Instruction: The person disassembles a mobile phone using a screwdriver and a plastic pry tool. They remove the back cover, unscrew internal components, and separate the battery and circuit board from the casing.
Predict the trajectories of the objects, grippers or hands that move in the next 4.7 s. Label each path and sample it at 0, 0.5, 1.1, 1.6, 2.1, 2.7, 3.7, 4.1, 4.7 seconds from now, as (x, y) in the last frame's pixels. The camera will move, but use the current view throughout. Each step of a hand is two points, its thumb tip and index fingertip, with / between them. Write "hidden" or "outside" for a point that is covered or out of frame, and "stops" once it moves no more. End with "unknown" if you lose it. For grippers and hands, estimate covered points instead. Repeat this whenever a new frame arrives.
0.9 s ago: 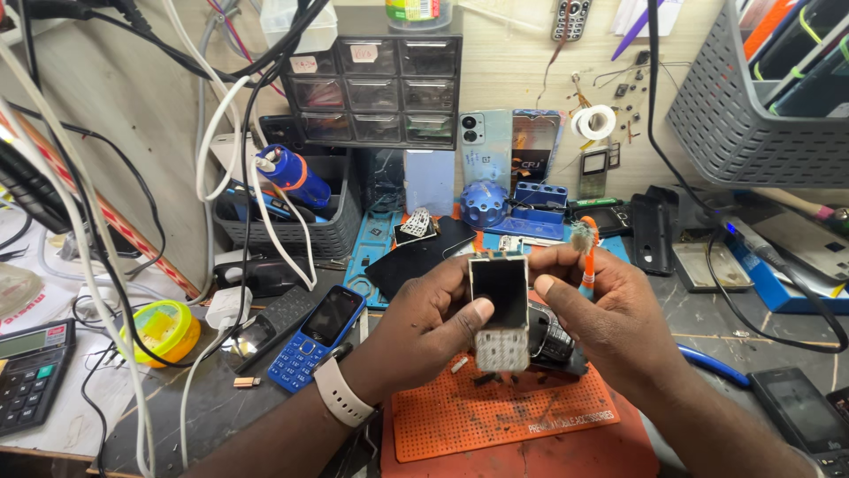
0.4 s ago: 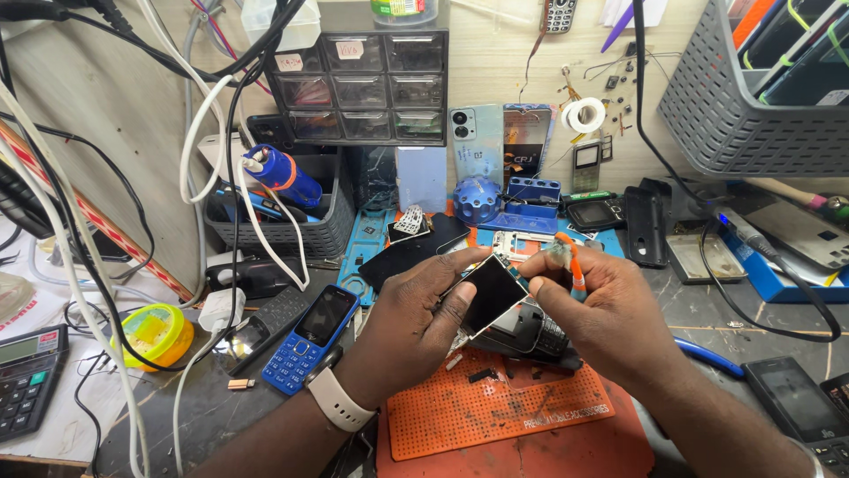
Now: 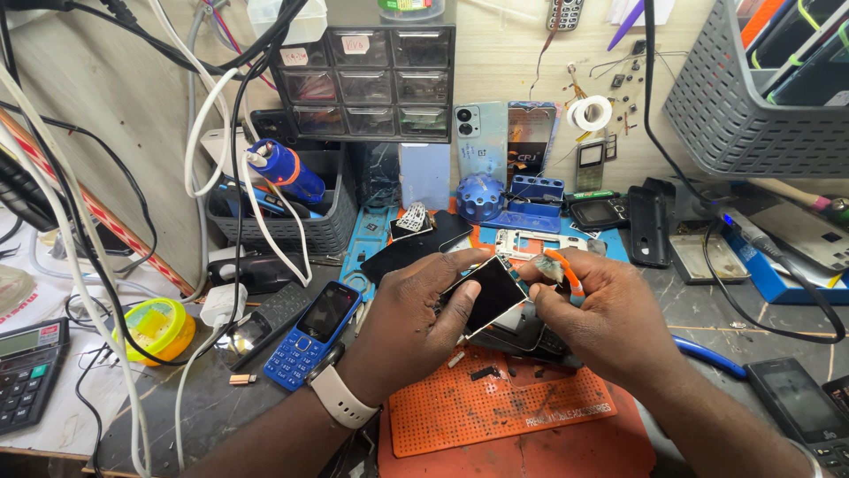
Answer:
phone circuit board with screen and keypad: (479, 303) (481, 310) (482, 313) (482, 316) (482, 318) (484, 322) (485, 321) stops
orange and grey toothbrush: (576, 289) (564, 294) (577, 284) (567, 296) (567, 296) (561, 305) (572, 291) (563, 284) (556, 293)
left hand: (473, 287)/(488, 251) (480, 297)/(494, 264) (476, 290)/(487, 270) (480, 299)/(489, 275) (481, 302)/(492, 279) (482, 309)/(495, 288) (484, 306)/(494, 282) stops
right hand: (538, 293)/(523, 281) (533, 304)/(525, 297) (540, 300)/(529, 299) (532, 317)/(534, 314) (535, 325)/(538, 322) (531, 328)/(540, 329) (529, 310)/(534, 313) (528, 291)/(525, 271) (526, 286)/(529, 270)

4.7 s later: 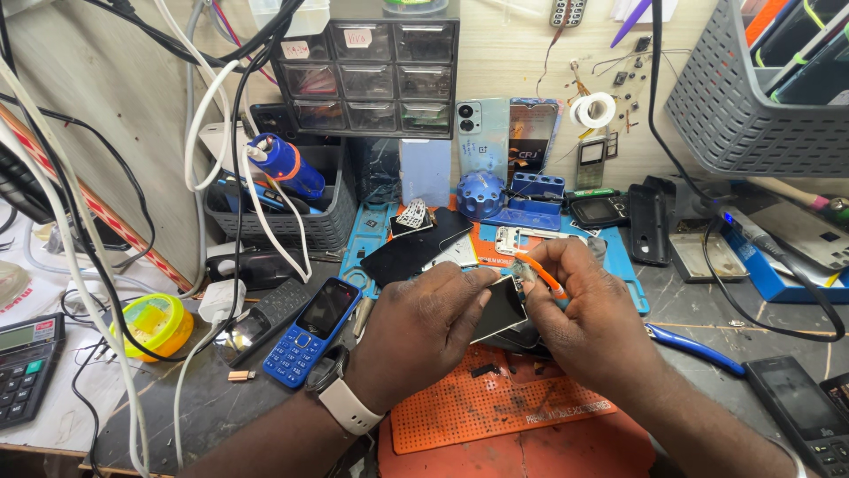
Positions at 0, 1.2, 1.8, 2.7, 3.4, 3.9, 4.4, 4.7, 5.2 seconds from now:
phone circuit board with screen and keypad: (488, 313) (488, 311) (490, 311) (472, 314) (481, 294) (468, 318) (470, 324) (474, 331) (453, 296)
orange and grey toothbrush: (558, 292) (562, 286) (562, 285) (574, 287) (565, 291) (581, 284) (570, 287) (587, 261) (527, 268)
small black phone speaker module: hidden hidden hidden hidden hidden (501, 274) (511, 271) (516, 255) hidden
left hand: (485, 302)/(496, 276) (484, 301)/(492, 278) (489, 303)/(494, 280) (471, 274)/(480, 279) (485, 310)/(482, 274) (472, 276)/(493, 296) (476, 280)/(505, 293) (476, 287)/(519, 291) (429, 238)/(485, 261)
right hand: (528, 284)/(531, 268) (528, 283)/(537, 256) (531, 281)/(536, 256) (531, 275)/(516, 279) (510, 309)/(513, 296) (509, 315)/(536, 251) (542, 281)/(533, 250) (541, 258)/(549, 244) (523, 271)/(542, 292)

